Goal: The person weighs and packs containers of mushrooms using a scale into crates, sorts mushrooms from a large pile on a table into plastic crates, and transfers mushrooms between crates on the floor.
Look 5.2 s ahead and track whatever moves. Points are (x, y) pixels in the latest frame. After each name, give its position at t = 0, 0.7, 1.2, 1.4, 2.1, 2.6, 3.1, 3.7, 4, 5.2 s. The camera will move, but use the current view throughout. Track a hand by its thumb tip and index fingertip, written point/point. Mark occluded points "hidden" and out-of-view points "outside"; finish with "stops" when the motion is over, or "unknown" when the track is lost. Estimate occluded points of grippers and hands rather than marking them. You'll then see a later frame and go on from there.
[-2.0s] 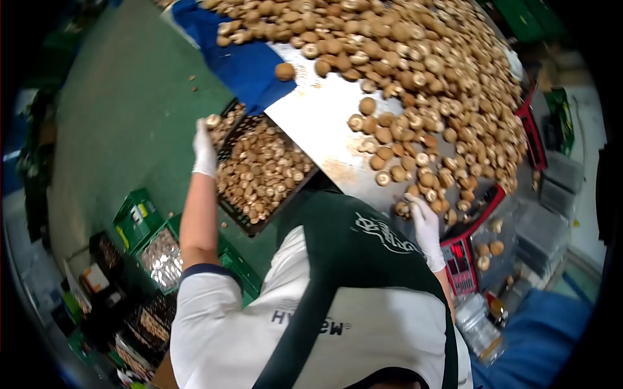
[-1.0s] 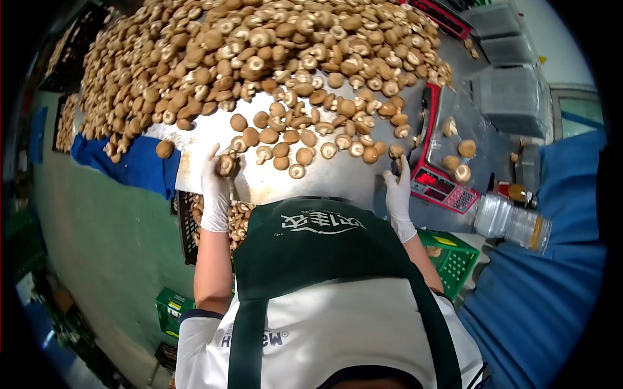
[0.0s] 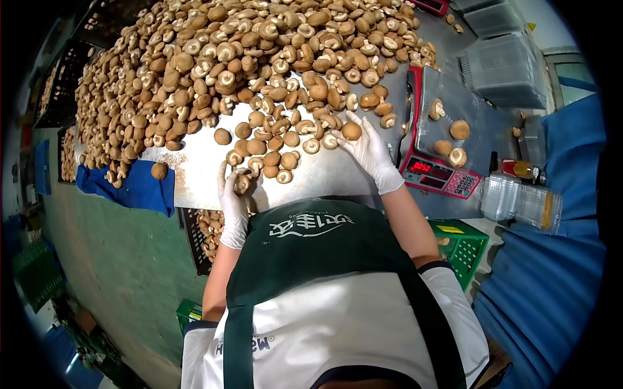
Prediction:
handful of brown mushrooms: (242, 184) (255, 185) (265, 184) (265, 185) (285, 184) (295, 179) (302, 179) (296, 176) (271, 194) (269, 190)
left hand: (233, 174)/(227, 160) (246, 173)/(249, 159) (259, 169)/(265, 158) (258, 170)/(264, 160) (278, 165)/(292, 157) (283, 159)/(304, 158) (286, 154)/(304, 159) (282, 160)/(303, 158) (256, 185)/(274, 179) (254, 181)/(272, 167)
right hand: (360, 120)/(346, 113) (382, 103)/(386, 88) (362, 119)/(359, 103) (362, 119)/(359, 105) (353, 130)/(348, 120) (369, 78)/(371, 71) (313, 160)/(305, 155) (316, 90)/(323, 67) (306, 128)/(304, 110) (320, 95)/(328, 68)

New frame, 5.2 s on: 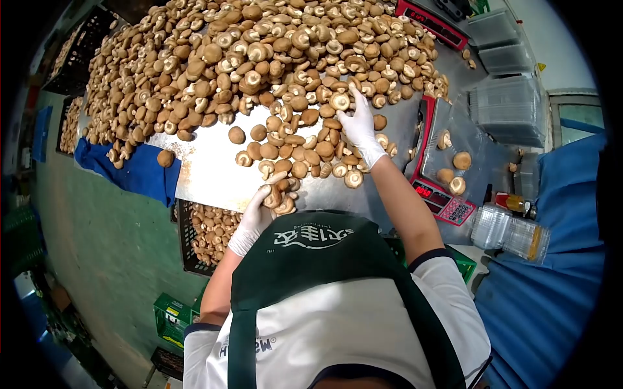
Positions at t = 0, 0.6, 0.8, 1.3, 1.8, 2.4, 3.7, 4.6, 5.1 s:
handful of brown mushrooms: (280, 194) (274, 194) (264, 206) (230, 234) (204, 269) (205, 226) (268, 197) (268, 190) (268, 191)
pair of small brown mushrooms: hidden hidden (321, 88) (239, 127) (143, 218) hidden hidden hidden hidden
left hand: (268, 184)/(286, 172) (263, 185)/(279, 172) (252, 194)/(265, 178) (209, 233)/(220, 215) (191, 272)/(190, 256) (185, 222)/(198, 206) (251, 185)/(274, 172) (253, 179)/(273, 174) (255, 181)/(273, 179)
right hand: (340, 111)/(351, 86) (324, 98)/(324, 76) (318, 100)/(321, 75) (240, 129)/(231, 121) (137, 211)/(135, 196) (266, 156)/(266, 135) (298, 147)/(294, 127) (319, 101)/(314, 91) (357, 102)/(363, 83)

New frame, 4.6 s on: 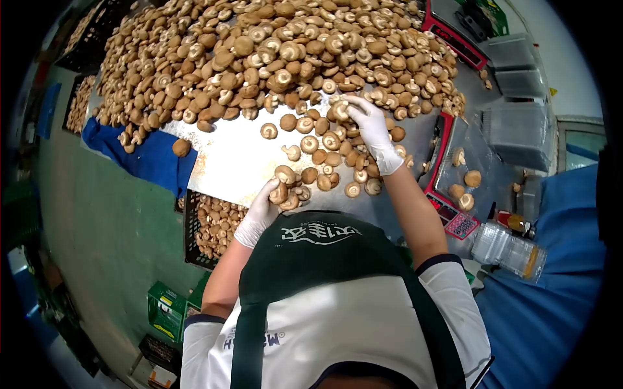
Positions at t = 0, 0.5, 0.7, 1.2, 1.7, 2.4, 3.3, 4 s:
handful of brown mushrooms: (287, 190) (287, 191) (276, 192) (272, 191) (282, 183) (475, 188) (463, 182) (463, 182)
large shiitake mushroom: hidden hidden hidden hidden (307, 133) (489, 190) hidden hidden
bunch of shiitake mushrooms: hidden hidden hidden hidden hidden hidden (328, 157) (307, 179)
pale shiitake mushroom: hidden hidden hidden hidden hidden hidden (364, 124) (302, 179)
left hand: (275, 178)/(294, 175) (276, 181)/(294, 179) (267, 180)/(284, 177) (264, 182)/(280, 177) (272, 174)/(285, 168) (479, 195)/(490, 170) (333, 163)/(330, 141) (299, 177)/(305, 168)
right hand: (348, 108)/(343, 98) (383, 113)/(390, 95) (350, 111)/(361, 95) (296, 134)/(291, 117) (318, 136)/(308, 124) (487, 193)/(497, 182) (364, 137)/(370, 126) (362, 135)/(367, 125)

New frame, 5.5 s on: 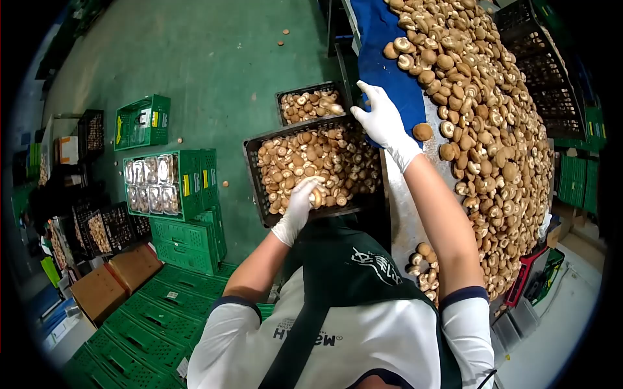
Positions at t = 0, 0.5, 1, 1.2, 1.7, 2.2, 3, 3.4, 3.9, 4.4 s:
bunch of shiitake mushrooms: (315, 196) (382, 220) (424, 260) (435, 249) (433, 248) (424, 262) (429, 265) (429, 266) (425, 263) (432, 276)
round brown mushroom: hidden hidden hidden hidden hidden hidden hidden hidden (488, 264) (443, 279)
left hand: (315, 180)/(324, 180) (389, 220)/(393, 207) (422, 272)/(433, 245) (436, 260)/(447, 234) (448, 243)/(452, 230) (438, 259)/(442, 248) (442, 260)/(444, 255) (441, 262)/(443, 257) (437, 257)/(440, 253) (446, 268)/(446, 265)
right hand: (356, 106)/(361, 81) (411, 281)/(418, 270) (425, 289)/(436, 298) (447, 275)/(461, 283) (478, 293)/(487, 295) (446, 283)/(454, 279) (472, 273)/(465, 265) (465, 276)/(460, 271) (486, 265)/(493, 264) (448, 286)/(454, 277)

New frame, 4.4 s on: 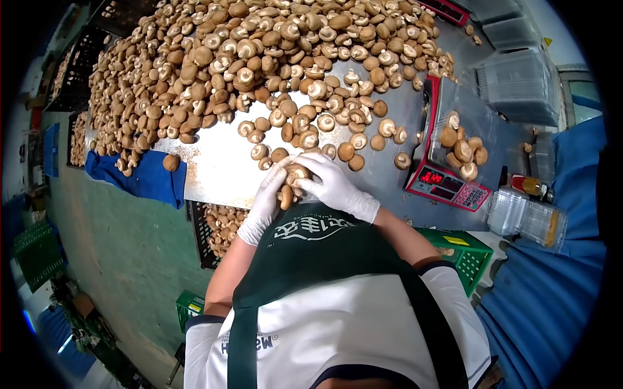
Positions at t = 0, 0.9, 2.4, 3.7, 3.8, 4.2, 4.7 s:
bunch of shiitake mushrooms: (290, 189) (287, 183) (465, 133) (474, 134) stops
white-stemmed brown mushroom: hidden hidden hidden (365, 83) (342, 104) (293, 170) (313, 150)
cream-bottomed mushroom: hidden hidden hidden hidden hidden (319, 83) (341, 176)
left hand: (282, 169)/(293, 159) (265, 169)/(284, 166) (320, 168)/(329, 161) (298, 159)/(311, 154) (292, 154)/(308, 148) (269, 151)/(296, 144) (315, 161)/(315, 141)
right hand: (301, 176)/(297, 160) (303, 198)/(293, 166) (466, 131)/(484, 120) (354, 88)/(364, 76) (331, 116)/(336, 93) (324, 89)/(325, 77) (325, 156)/(319, 158)

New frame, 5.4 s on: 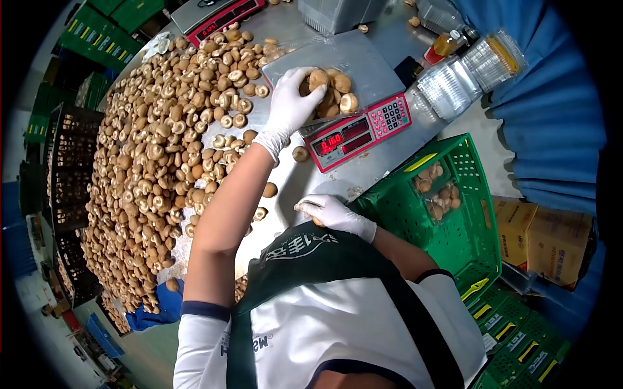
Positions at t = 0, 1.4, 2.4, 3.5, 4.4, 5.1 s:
cream-bottomed mushroom: (318, 220) (272, 210) (218, 265) (221, 262) (222, 263) (190, 282)
small shiitake mushroom: hidden hidden (231, 241) (231, 242) (230, 241) (249, 224)
left hand: (322, 87)/(313, 69) (255, 202)/(271, 191) (223, 275)/(204, 252) (212, 269)/(209, 247) (215, 269)/(212, 249) (192, 287)/(182, 278)
right hand: (302, 206)/(298, 209) (269, 223)/(253, 189) (243, 244)/(232, 237) (240, 241)/(233, 240) (241, 244)/(235, 242) (256, 224)/(249, 224)

